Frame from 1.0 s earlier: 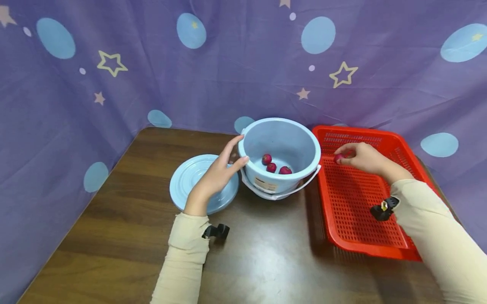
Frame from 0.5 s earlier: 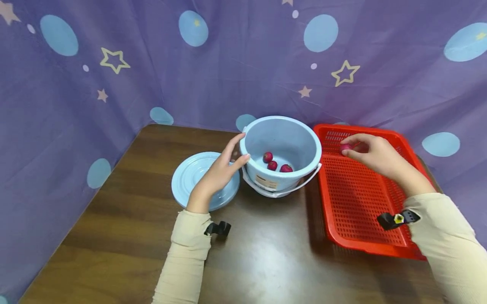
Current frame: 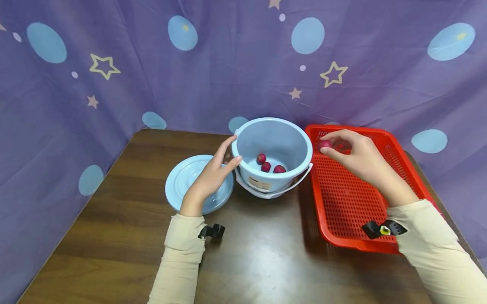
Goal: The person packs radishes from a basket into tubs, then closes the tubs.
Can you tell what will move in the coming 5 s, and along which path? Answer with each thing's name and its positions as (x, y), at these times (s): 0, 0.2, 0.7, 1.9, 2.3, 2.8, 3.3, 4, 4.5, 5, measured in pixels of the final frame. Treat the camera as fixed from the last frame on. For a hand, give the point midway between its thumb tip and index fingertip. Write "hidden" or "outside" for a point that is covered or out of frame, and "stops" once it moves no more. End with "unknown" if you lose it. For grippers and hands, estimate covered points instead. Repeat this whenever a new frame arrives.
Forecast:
small red radish: (326, 145) (317, 147) (307, 152) hidden hidden hidden hidden hidden hidden hidden
left hand: (233, 146) (233, 146) (233, 146) (232, 146) (221, 149) (189, 157) (174, 163) (169, 173) (161, 175) (154, 174)
right hand: (315, 146) (309, 147) (299, 153) (291, 156) (266, 171) (228, 190) (222, 194) (218, 194) (214, 197) (217, 191)

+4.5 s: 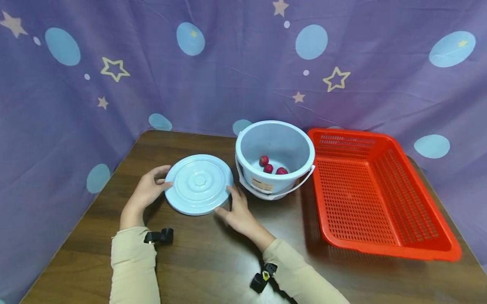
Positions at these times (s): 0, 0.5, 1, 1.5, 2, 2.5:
round light blue lid: (199, 182) (195, 186) (185, 178) (215, 163) (250, 155) (280, 145)
left hand: (166, 174) (160, 174) (149, 164) (170, 154) (204, 153) (234, 142)
right hand: (217, 197) (220, 191) (215, 186) (252, 163) (288, 154) (311, 144)

